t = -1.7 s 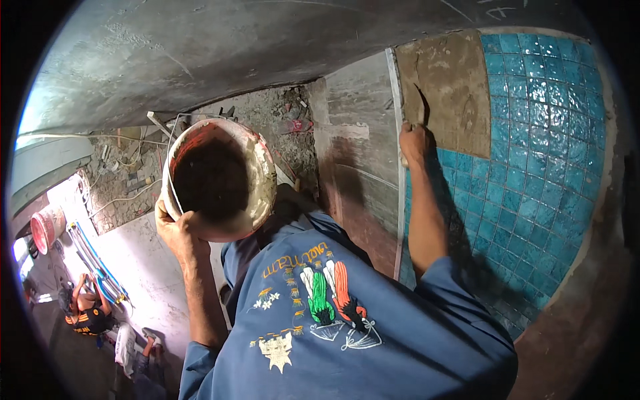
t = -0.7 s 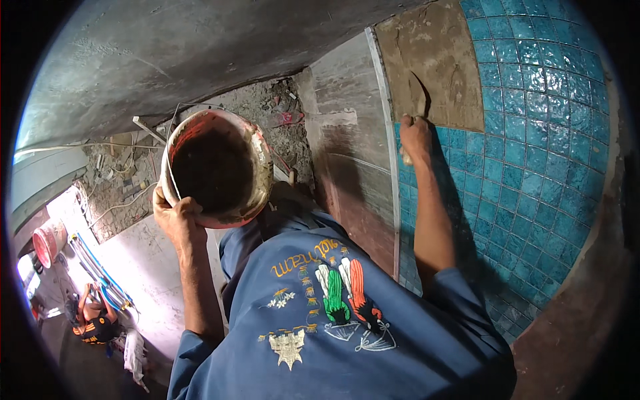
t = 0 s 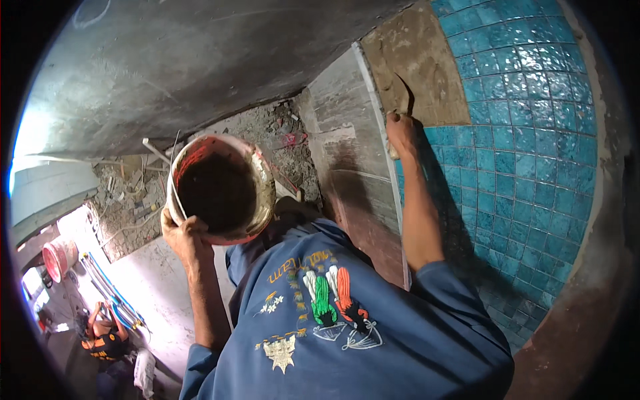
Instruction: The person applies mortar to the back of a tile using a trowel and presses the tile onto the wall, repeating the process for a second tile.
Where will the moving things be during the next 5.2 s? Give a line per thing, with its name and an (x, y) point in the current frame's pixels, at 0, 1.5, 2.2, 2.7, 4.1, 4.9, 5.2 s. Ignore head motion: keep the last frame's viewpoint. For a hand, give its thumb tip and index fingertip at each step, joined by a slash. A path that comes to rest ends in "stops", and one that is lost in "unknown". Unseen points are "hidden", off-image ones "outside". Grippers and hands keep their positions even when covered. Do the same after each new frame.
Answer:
red mortar bucket: (221, 189) (234, 186) (228, 184) (232, 181) (229, 181) (212, 171) (204, 173)
pointed metal trowel: (398, 101) (426, 59) (419, 43) (414, 34) (413, 57) (421, 108) (423, 120)
left hand: (197, 222)/(183, 207) (207, 218)/(193, 207) (202, 219)/(187, 208) (207, 213)/(193, 202) (194, 208)/(189, 183) (170, 190)/(163, 171) (161, 190)/(157, 162)
right hand: (392, 113)/(396, 120) (411, 68)/(410, 80) (401, 57)/(401, 67) (397, 42)/(401, 51) (397, 71)/(385, 77) (408, 115)/(398, 113) (404, 128)/(389, 126)

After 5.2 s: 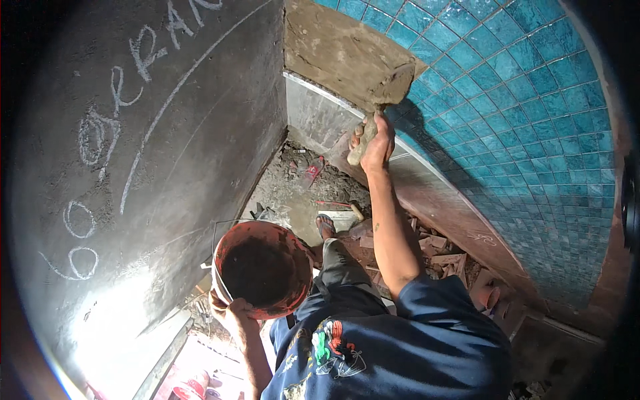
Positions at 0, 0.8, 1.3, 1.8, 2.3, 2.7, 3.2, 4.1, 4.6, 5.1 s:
red mortar bucket: (262, 269) (283, 265) (292, 277) (285, 279) (279, 281) (274, 276) (277, 273) (276, 283) (280, 273) (279, 272)
pointed metal trowel: (390, 93) (395, 72) (380, 83) (368, 86) (370, 99) (363, 96) (388, 86) (371, 104) (354, 52) (395, 99)
left hand: (240, 303)/(223, 287) (274, 293)/(263, 286) (288, 304)/(274, 298) (280, 303)/(266, 297) (274, 306)/(261, 303) (270, 305)/(257, 300) (272, 299)/(257, 291) (274, 309)/(257, 301) (272, 300)/(256, 291) (252, 304)/(239, 289)
right hand: (381, 114)/(369, 121) (411, 97)/(419, 86) (392, 111)/(401, 98) (379, 111)/(387, 97) (375, 123)/(384, 112) (372, 118)/(382, 105) (387, 75)/(389, 70) (369, 97)/(367, 90) (376, 75)/(381, 58) (371, 125)/(373, 123)

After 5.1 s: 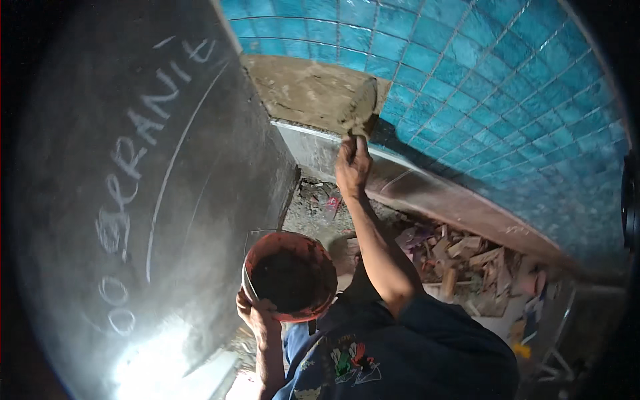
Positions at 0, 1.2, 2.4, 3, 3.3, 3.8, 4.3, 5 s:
red mortar bucket: (290, 276) (273, 286) (269, 297) (267, 298) (269, 290) (276, 291) stops
pointed metal trowel: (361, 112) (349, 104) (344, 122) (337, 149) (341, 136) (348, 123) (364, 115) (339, 107)
left hand: (266, 304)/(255, 291) (249, 310)/(241, 308) (246, 318)/(237, 315) (244, 319)/(234, 315) (249, 315)/(239, 312) (251, 314)/(243, 307) (255, 309)/(248, 305) (258, 320)/(248, 308)
right hand: (346, 138)/(349, 137) (327, 121)/(319, 122) (324, 138)/(317, 137) (324, 159)/(315, 160) (325, 145)/(315, 148) (328, 148)/(333, 147) (342, 137)/(352, 132) (316, 132)/(328, 129)

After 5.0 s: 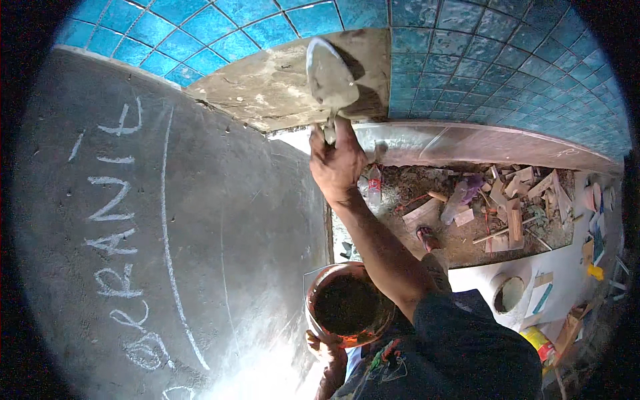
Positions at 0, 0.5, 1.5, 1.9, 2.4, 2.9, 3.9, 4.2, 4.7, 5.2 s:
red mortar bucket: (350, 304) (351, 306) (351, 310) (351, 313) (352, 313) (352, 311) (386, 307) (394, 314) (388, 318) (389, 319)
pointed metal trowel: (331, 85) (337, 86) (335, 77) (339, 85) (301, 93) (269, 110) (339, 102) (335, 86) (337, 92) (301, 117)
left hand: (336, 337)/(322, 328) (337, 341)/(321, 338) (338, 344)/(326, 340) (339, 346)/(328, 342) (340, 346)/(329, 342) (342, 346)/(331, 341) (392, 340)/(376, 341) (398, 343)/(382, 343) (396, 349)/(379, 346) (399, 350)/(382, 347)
right hand: (318, 128)/(330, 117) (335, 124)/(351, 113) (313, 124)/(327, 110) (315, 126)/(332, 109) (293, 136)/(304, 120) (286, 142)/(287, 130) (363, 131)/(361, 106) (363, 124)/(362, 98) (363, 121)/(361, 100) (330, 133)/(329, 117)

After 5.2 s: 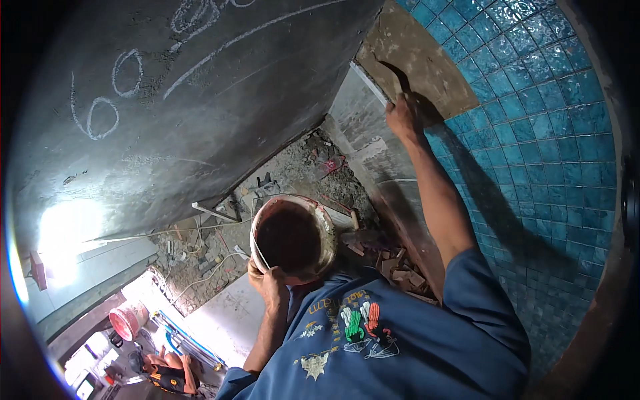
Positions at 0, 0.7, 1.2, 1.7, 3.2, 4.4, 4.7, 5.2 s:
red mortar bucket: (293, 239) (294, 235) (296, 232) (300, 210) (271, 208) (367, 228) (415, 254) (402, 207)
pointed metal trowel: (390, 80) (411, 116) (397, 170) (408, 143) (357, 55) (385, 243) (407, 241) (381, 206)
left hand: (277, 271)/(267, 257) (278, 265)/(268, 254) (273, 256)/(264, 254) (273, 230)/(264, 221) (243, 230)/(234, 221) (349, 214)/(359, 192) (402, 251)/(412, 225) (377, 201)/(381, 183)
right hand: (391, 103)/(398, 98) (412, 138)/(415, 132) (387, 190)/(398, 184) (394, 157)/(404, 155) (356, 59)/(344, 71) (388, 271)/(397, 264) (410, 259)/(419, 249) (384, 235)/(390, 222)

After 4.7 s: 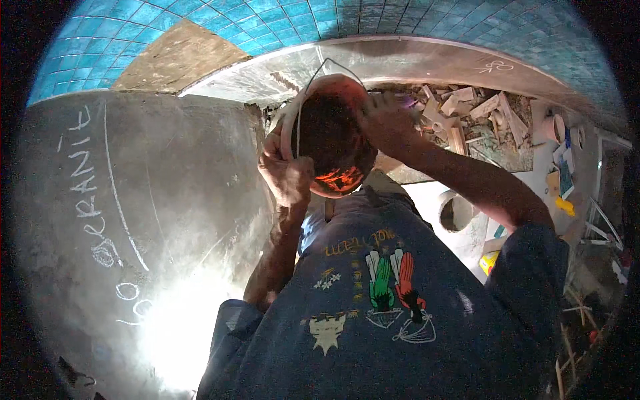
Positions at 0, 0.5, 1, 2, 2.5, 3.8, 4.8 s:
red mortar bucket: (329, 137) (270, 131) (223, 157) (236, 180) (243, 189) (251, 189) (250, 185)
pointed metal trowel: (345, 117) (281, 137) (213, 86) (169, 66) (161, 72) (148, 75) (169, 74)
left hand: (307, 157)/(293, 128) (253, 157)/(240, 145) (216, 179)/(208, 180) (232, 204)/(224, 195) (244, 215)/(234, 206) (252, 215)/(242, 216) (252, 211)/(242, 202)
right hand: (369, 123)/(364, 107) (310, 148)/(303, 134) (235, 102)/(241, 88) (183, 74)/(191, 67) (173, 78)/(181, 67) (165, 82)/(174, 84) (177, 76)/(189, 69)

